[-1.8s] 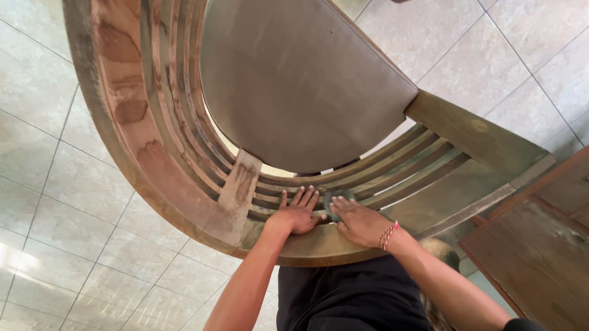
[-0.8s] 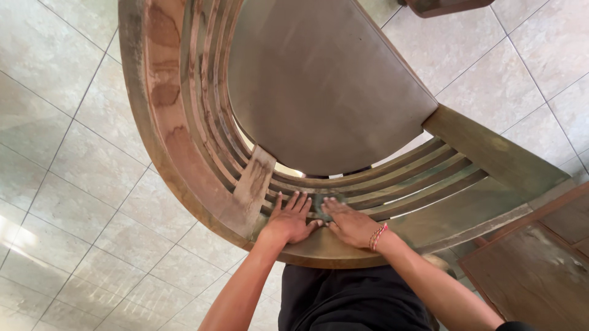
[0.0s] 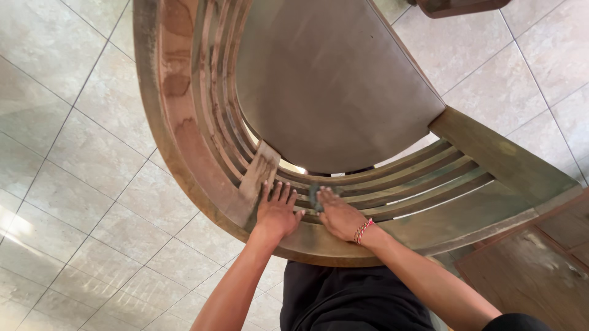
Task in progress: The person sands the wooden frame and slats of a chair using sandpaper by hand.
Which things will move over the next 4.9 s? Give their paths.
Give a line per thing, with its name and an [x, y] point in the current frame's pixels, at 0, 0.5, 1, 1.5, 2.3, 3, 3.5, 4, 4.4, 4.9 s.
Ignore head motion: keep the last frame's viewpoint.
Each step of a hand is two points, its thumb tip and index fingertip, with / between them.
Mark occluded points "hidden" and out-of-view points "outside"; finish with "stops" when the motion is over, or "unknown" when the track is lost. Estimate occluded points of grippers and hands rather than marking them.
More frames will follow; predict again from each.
dark gray-green sandpaper pad: [320, 195] [287, 197] [276, 193] [303, 198] [292, 189] [280, 180] [283, 179] [284, 175] [284, 179] [281, 185]
left hand: [303, 211]/[294, 189] [271, 201]/[266, 181] [261, 200]/[259, 178] [284, 207]/[281, 190] [297, 214]/[280, 180] [287, 207]/[272, 174] [289, 209]/[273, 174] [289, 205]/[273, 173] [290, 212]/[273, 174] [301, 230]/[273, 180]
right hand: [321, 215]/[321, 191] [291, 215]/[285, 195] [280, 209]/[275, 184] [308, 219]/[306, 196] [300, 204]/[299, 183] [288, 197]/[283, 171] [285, 189]/[279, 173] [286, 183]/[284, 160] [284, 192]/[279, 179] [282, 198]/[280, 171]

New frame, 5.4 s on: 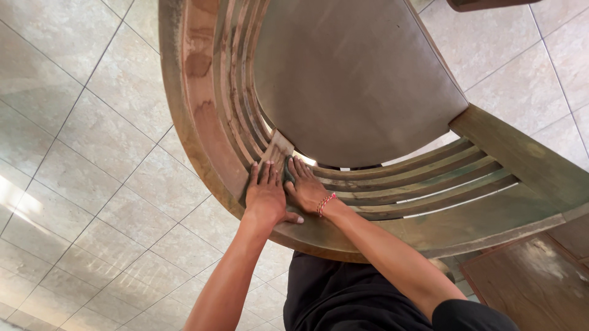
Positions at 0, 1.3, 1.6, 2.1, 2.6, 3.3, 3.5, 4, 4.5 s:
dark gray-green sandpaper pad: [290, 172] [350, 188] [356, 180] [343, 174] [341, 178] [331, 178] [328, 175] [289, 163] [290, 164]
left hand: [301, 224]/[276, 170] [345, 223]/[324, 186] [341, 219]/[316, 180] [337, 206]/[310, 174] [337, 204]/[312, 172] [333, 209]/[308, 170] [319, 204]/[297, 166] [283, 178]/[280, 158] [279, 167]/[278, 157]
right hand: [289, 184]/[292, 159] [344, 204]/[348, 180] [352, 190]/[365, 169] [341, 188]/[347, 163] [337, 190]/[345, 167] [328, 188]/[333, 169] [323, 186]/[331, 168] [294, 173]/[291, 160] [288, 175]/[289, 157]

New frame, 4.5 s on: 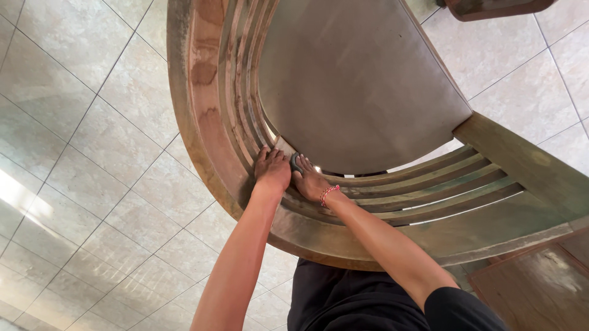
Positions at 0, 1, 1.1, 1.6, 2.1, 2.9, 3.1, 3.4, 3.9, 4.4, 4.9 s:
dark gray-green sandpaper pad: [297, 163] [351, 186] [360, 187] [364, 189] [361, 191] [328, 185] [314, 180] [297, 170] [309, 183] [353, 191] [348, 183]
left hand: [286, 165]/[285, 156] [332, 197]/[331, 181] [339, 197]/[336, 182] [345, 202]/[336, 182] [341, 202]/[332, 182] [309, 188]/[301, 170] [304, 185]/[295, 166] [291, 173]/[285, 156] [286, 172]/[289, 158] [331, 196]/[323, 179] [302, 208]/[303, 184]
right hand: [295, 174]/[296, 156] [342, 198]/[348, 178] [352, 199]/[363, 178] [356, 201]/[364, 181] [358, 201]/[370, 181] [323, 200]/[325, 179] [314, 193]/[321, 172] [297, 178]/[300, 160] [311, 200]/[304, 175] [345, 206]/[348, 183] [345, 194]/[353, 176]

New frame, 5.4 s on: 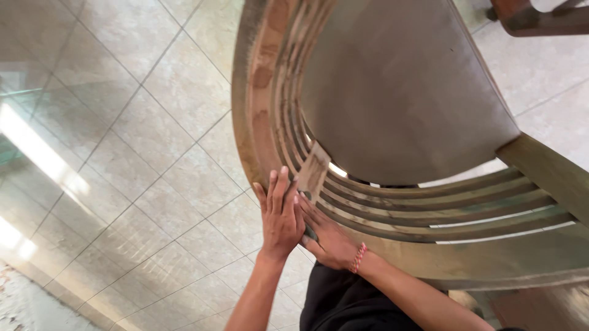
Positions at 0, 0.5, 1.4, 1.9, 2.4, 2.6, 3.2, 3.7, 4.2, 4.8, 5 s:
dark gray-green sandpaper pad: [307, 213] [298, 204] [298, 198] [294, 205] [296, 199] [298, 201] [301, 209] [296, 178] [305, 170] [307, 157] [311, 155]
left hand: [295, 195]/[296, 176] [270, 197]/[268, 178] [275, 200]/[280, 181] [277, 197]/[282, 182] [282, 198]/[285, 184] [283, 198]/[286, 187] [288, 198]/[292, 185] [300, 195]/[304, 188] [306, 196]/[306, 188] [310, 199]/[305, 193] [312, 202]/[305, 196]
right hand: [300, 239]/[296, 199] [295, 236]/[299, 187] [306, 225]/[298, 183] [305, 243]/[293, 199] [300, 228]/[295, 187] [302, 233]/[291, 192] [305, 246]/[298, 203] [308, 207]/[297, 186] [313, 190]/[305, 165] [314, 175]/[308, 155] [315, 165]/[312, 147]

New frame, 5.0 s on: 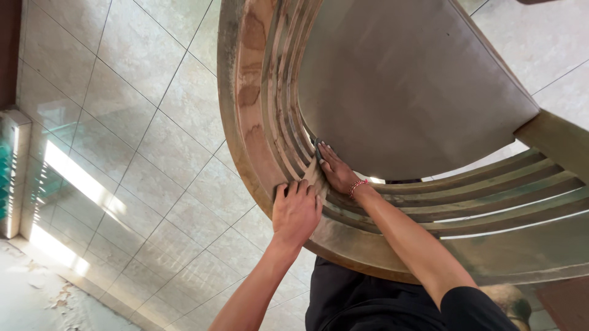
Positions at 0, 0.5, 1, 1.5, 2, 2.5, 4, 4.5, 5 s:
dark gray-green sandpaper pad: [319, 152] [318, 153] [325, 163] [318, 154] [323, 153] [319, 168] [300, 193] [300, 206] [301, 202]
left hand: [317, 196]/[311, 190] [317, 196]/[310, 191] [318, 194]/[319, 188] [318, 192]/[314, 190] [318, 193]/[312, 189] [318, 192]/[313, 190] [288, 189]/[295, 183] [281, 189]/[287, 177] [283, 191]/[288, 179]
right hand: [323, 162]/[320, 144] [329, 170]/[320, 152] [320, 176]/[326, 152] [323, 166]/[319, 148] [327, 163]/[324, 143] [329, 185]/[319, 165] [307, 219]/[297, 185] [314, 240]/[297, 205] [309, 225]/[298, 191]

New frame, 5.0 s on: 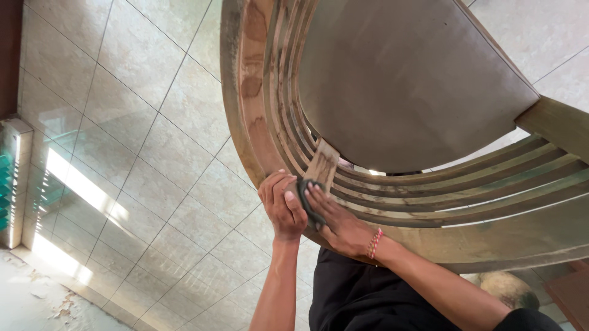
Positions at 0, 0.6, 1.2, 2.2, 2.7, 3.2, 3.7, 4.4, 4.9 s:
dark gray-green sandpaper pad: [309, 200] [303, 182] [294, 194] [301, 172] [294, 168] [301, 157] [313, 155] [303, 157] [305, 151]
left hand: [289, 190]/[293, 178] [283, 167]/[287, 161] [290, 140]/[291, 136] [299, 144]/[299, 143] [304, 147]/[302, 148] [305, 152]/[303, 153] stops
right hand: [320, 224]/[305, 190] [313, 209]/[302, 175] [295, 204]/[287, 175] [301, 191]/[300, 158] [300, 193]/[298, 160] [318, 179]/[300, 150] [320, 172]/[319, 152] [309, 186]/[302, 156] [306, 170]/[310, 142]

